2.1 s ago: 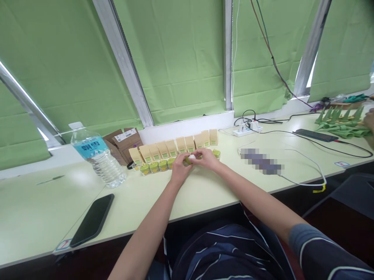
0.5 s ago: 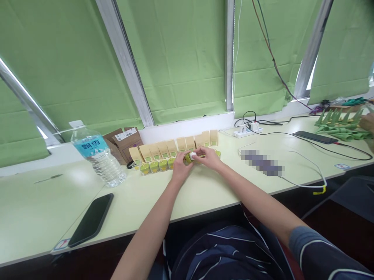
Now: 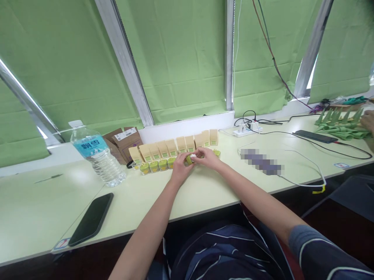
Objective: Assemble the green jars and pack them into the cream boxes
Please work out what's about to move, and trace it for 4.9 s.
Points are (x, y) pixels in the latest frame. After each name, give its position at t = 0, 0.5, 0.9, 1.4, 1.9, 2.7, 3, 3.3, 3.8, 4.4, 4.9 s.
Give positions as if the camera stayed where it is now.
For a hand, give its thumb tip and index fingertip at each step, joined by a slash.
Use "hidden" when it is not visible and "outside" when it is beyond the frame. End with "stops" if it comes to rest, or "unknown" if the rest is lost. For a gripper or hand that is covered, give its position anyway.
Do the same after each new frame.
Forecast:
left hand: (195, 163)/(193, 154) (194, 163)/(192, 154) (192, 162)/(192, 154) (194, 162)/(193, 154) (194, 162)/(194, 154) (196, 162)/(192, 154) (192, 156)/(192, 151) (190, 154)/(191, 152) stops

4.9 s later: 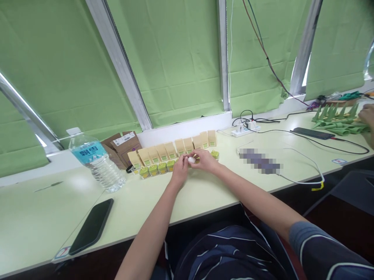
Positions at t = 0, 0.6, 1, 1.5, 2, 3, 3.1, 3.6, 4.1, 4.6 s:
left hand: (188, 157)/(191, 157) (187, 157)/(189, 156) (188, 157)/(189, 157) (193, 160)/(190, 155) (191, 160)/(187, 155) (190, 159)/(186, 154) (191, 160)/(187, 154) (191, 159)/(186, 154) (189, 159)/(187, 155) (167, 154)/(170, 153)
right hand: (191, 162)/(189, 158) (190, 161)/(189, 157) (190, 160)/(190, 157) (191, 156)/(190, 153) (193, 153)/(190, 152) (201, 146)/(194, 144) (197, 149)/(192, 144) (189, 160)/(188, 149) (190, 164)/(188, 153) (188, 167)/(186, 155)

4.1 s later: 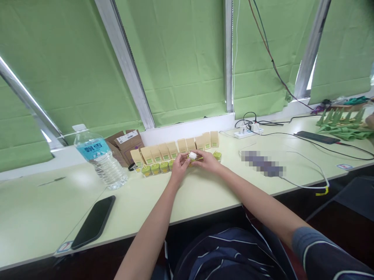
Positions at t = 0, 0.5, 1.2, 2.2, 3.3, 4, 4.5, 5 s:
small green jar with white inner cap: (193, 156) (193, 159) (193, 158) (193, 155) (190, 158) (187, 160) (186, 160) (187, 164)
green jar lid: (138, 170) (138, 170) (137, 170) (165, 144) (190, 157) (188, 158) (187, 159) (187, 162)
left hand: (192, 158)/(190, 155) (170, 153)/(172, 152) (138, 169)/(140, 164) (168, 143)/(168, 143) (190, 166)/(186, 156) (191, 166)/(187, 156) (189, 163)/(186, 157) (191, 166)/(186, 163)
right hand: (192, 164)/(190, 153) (191, 167)/(188, 155) (191, 166)/(188, 155) (192, 163)/(192, 148) (192, 164)/(191, 150) (190, 164)/(189, 156) (191, 168)/(189, 149) (189, 172)/(183, 159)

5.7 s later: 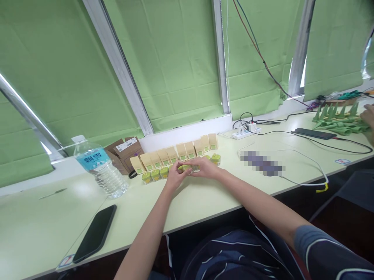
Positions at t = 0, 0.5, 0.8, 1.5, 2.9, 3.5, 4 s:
small green jar with white inner cap: (185, 168) (187, 167) (187, 169) (177, 175) (180, 174) stops
green jar lid: (185, 166) (187, 166) (186, 167) (177, 173) (180, 172) stops
small green-lidded jar: (207, 159) (207, 159) (207, 160) (207, 160) (198, 175) (190, 171) (190, 171)
left hand: (191, 170)/(185, 167) (192, 171)/(188, 164) (191, 169)/(187, 166) (182, 178)/(176, 175) (184, 177)/(179, 172) stops
right hand: (189, 175)/(181, 163) (189, 174)/(184, 163) (190, 176)/(183, 165) (204, 161)/(206, 148) (201, 179)/(195, 173) (194, 172)/(189, 158) (212, 163)/(210, 158)

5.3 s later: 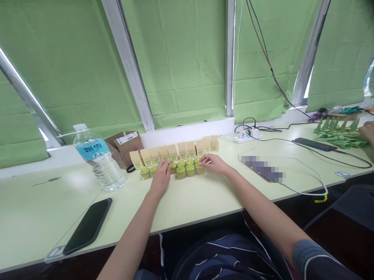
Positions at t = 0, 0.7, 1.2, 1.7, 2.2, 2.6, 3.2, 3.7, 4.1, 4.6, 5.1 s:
small green-lidded jar: (145, 173) (145, 173) (145, 173) (145, 173) (145, 173) (145, 173) (152, 175) (158, 177) (163, 175) stops
small green-lidded jar: (153, 171) (153, 171) (153, 171) (153, 171) (156, 171) (162, 169) stops
small green-lidded jar: hidden (164, 169) (165, 176) (171, 173) stops
left hand: (171, 166)/(174, 162) (165, 173)/(166, 165) (166, 177)/(166, 173) (172, 177)/(174, 165) (155, 174)/(157, 168) (160, 173)/(165, 166) (146, 169)/(148, 162) (154, 173)/(155, 169) (160, 171)/(161, 166) (161, 168)/(161, 164) (153, 166)/(156, 166)
right hand: (199, 165)/(200, 165) (200, 163)/(201, 165) (201, 163)/(201, 165) (201, 163)/(201, 165) (200, 164)/(201, 165) (200, 164)/(201, 166) (201, 164)/(201, 165) (200, 164)/(201, 165) (201, 164)/(202, 165) (199, 174)/(198, 155) (199, 175)/(197, 156)

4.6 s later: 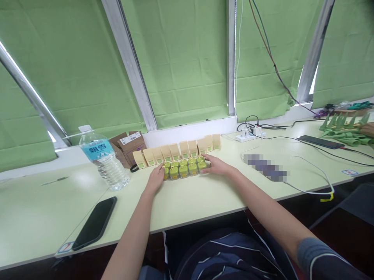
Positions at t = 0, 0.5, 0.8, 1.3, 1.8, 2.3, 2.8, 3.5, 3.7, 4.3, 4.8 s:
small green-lidded jar: (202, 166) (202, 167) (202, 168) (201, 168) (202, 167) (203, 162) (203, 165) (204, 160) (204, 158) (200, 158) (200, 158)
cream box with green label: (140, 159) (140, 159) (137, 157) (137, 157) (140, 164) (197, 166) (196, 175) (199, 175) (199, 174) (203, 175) (203, 175)
left hand: (163, 167)/(164, 163) (155, 166)/(158, 165) (143, 160)/(135, 152) (143, 158)/(140, 154) (140, 153)/(135, 150) (191, 157)/(190, 152) (198, 170)/(195, 163) (198, 173)/(197, 166) (199, 175)/(198, 168) (200, 175)/(199, 168) (201, 176)/(197, 169)
right hand: (201, 173)/(200, 154) (201, 174)/(199, 155) (200, 174)/(199, 155) (200, 175)/(198, 156) (201, 174)/(198, 157) (200, 167)/(199, 159) (203, 172)/(201, 163) (203, 165)/(203, 157) (202, 162)/(203, 156) (198, 161)/(198, 156) (199, 160)/(199, 156)

